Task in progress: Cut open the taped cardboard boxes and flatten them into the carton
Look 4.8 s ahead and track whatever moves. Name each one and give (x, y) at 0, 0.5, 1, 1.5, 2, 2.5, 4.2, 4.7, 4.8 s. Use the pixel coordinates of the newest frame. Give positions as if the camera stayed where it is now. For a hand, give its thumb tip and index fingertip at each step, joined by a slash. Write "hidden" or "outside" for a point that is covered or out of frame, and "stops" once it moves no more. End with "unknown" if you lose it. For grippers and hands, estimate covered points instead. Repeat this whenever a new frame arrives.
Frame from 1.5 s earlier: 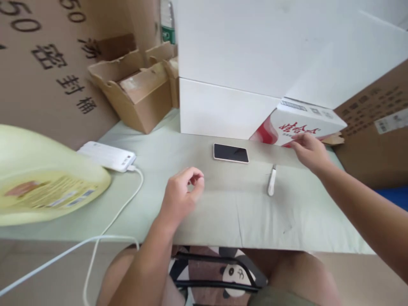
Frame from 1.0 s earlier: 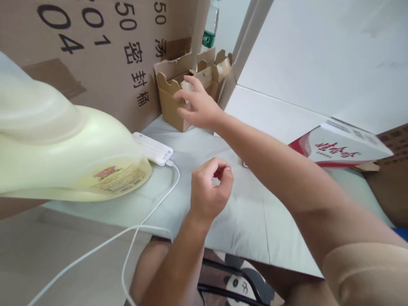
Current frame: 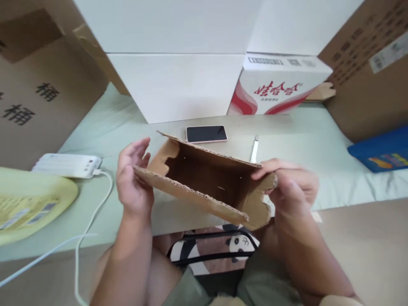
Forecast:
small brown cardboard box: (205, 183) (209, 169) (208, 174) (212, 170) (213, 175) (190, 147) (207, 179) (221, 174) (223, 172)
left hand: (126, 162)/(138, 145) (153, 179)/(175, 178) (169, 170)/(164, 154) (169, 170)/(177, 160) (168, 170)/(176, 159) (140, 166)/(144, 157) (154, 165)/(165, 161) (163, 167)/(182, 153) (170, 172)/(185, 153)
right hand: (277, 181)/(263, 201) (244, 167)/(261, 145) (256, 177)/(242, 164) (249, 175)/(246, 167) (259, 176)/(248, 157) (243, 174)/(224, 172) (252, 164)/(230, 166) (281, 169)/(250, 161) (279, 163)/(251, 158)

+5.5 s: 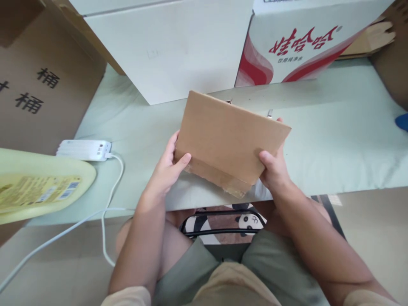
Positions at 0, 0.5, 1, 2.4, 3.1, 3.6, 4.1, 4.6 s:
small brown cardboard box: (229, 143) (236, 132) (222, 135) (216, 148) stops
white utility knife: (270, 114) (270, 114) (270, 114) (270, 114) (267, 125) (260, 132) (281, 121) (305, 119)
left hand: (190, 154)/(181, 130) (187, 154)/(180, 137) (170, 141)/(165, 144) (168, 157)/(173, 139) (176, 151)/(180, 150) stops
right hand: (259, 152)/(272, 118) (278, 136)/(262, 134) (268, 150)/(258, 132) unknown

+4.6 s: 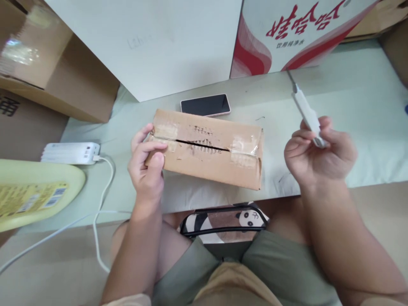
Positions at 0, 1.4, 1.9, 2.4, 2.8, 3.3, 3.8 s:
white utility knife: (307, 112) (327, 168) (330, 166) (340, 162) (364, 168) (362, 170) (353, 171)
right hand: (318, 133)/(328, 125) (344, 179)/(335, 172) (364, 175)/(347, 167) (375, 171)/(350, 166) (376, 176)/(365, 166) (367, 184)/(373, 173) (368, 182)/(372, 170)

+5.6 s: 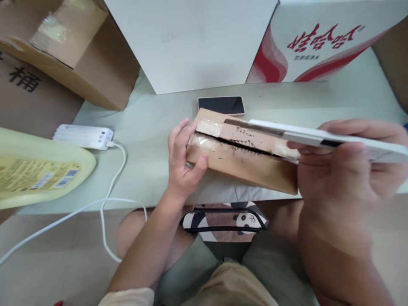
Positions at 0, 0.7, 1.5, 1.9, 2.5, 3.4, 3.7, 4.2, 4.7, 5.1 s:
small brown cardboard box: (242, 151) (217, 129) (241, 131) (231, 132) (210, 145) (232, 146) stops
white utility knife: hidden (309, 124) (364, 123) (326, 124) (278, 137) (307, 117) (305, 115) (299, 117) (298, 117) (302, 109)
left hand: (206, 157)/(197, 127) (160, 136)/(165, 124) (210, 151)/(218, 153) (179, 133)/(190, 136) (175, 145)/(184, 131) (191, 147)/(197, 140) (192, 146)/(193, 134) (188, 140)/(185, 130) (192, 140)/(190, 139) (192, 139)/(188, 143)

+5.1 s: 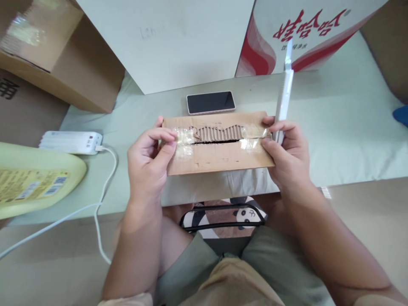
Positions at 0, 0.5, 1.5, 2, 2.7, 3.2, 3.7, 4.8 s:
small brown cardboard box: (217, 143) (215, 142) (229, 148) (232, 149) (239, 143) (200, 111) (205, 126) (193, 114)
white utility knife: (284, 100) (288, 123) (272, 129) stops
left hand: (176, 138)/(173, 143) (168, 140)/(166, 140) (191, 188)/(197, 155) (198, 183)/(191, 159) (201, 189)/(177, 130) (144, 129)/(155, 123) (151, 129)/(162, 128) (138, 127)/(153, 121)
right hand: (260, 140)/(266, 134) (267, 140)/(271, 135) (274, 187)/(257, 151) (273, 175)/(260, 147) (331, 158)/(305, 115) (254, 150)/(269, 117) (266, 145)/(272, 126) (259, 149)/(260, 143)

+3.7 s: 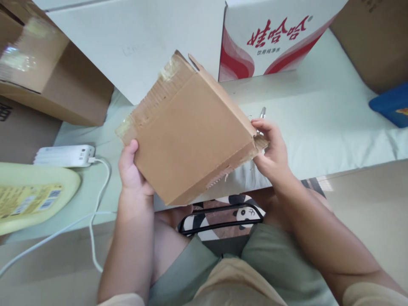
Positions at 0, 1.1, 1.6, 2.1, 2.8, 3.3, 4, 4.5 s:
small brown cardboard box: (190, 132) (180, 121) (201, 129) (197, 131) (194, 152) outside outside outside
left hand: (135, 139)/(149, 137) (124, 138)/(139, 131) (146, 144)/(161, 138) (139, 147)/(155, 139) (118, 153)/(121, 128) (107, 144)/(143, 139) (127, 135)/(159, 140) (82, 169)/(89, 164)
right hand: (245, 145)/(250, 127) (240, 149)/(240, 143) (205, 181)/(205, 177) (205, 185)/(205, 187) (258, 131)/(258, 132) (384, 92)/(368, 111) (348, 47)/(351, 46) (251, 82)/(249, 81)

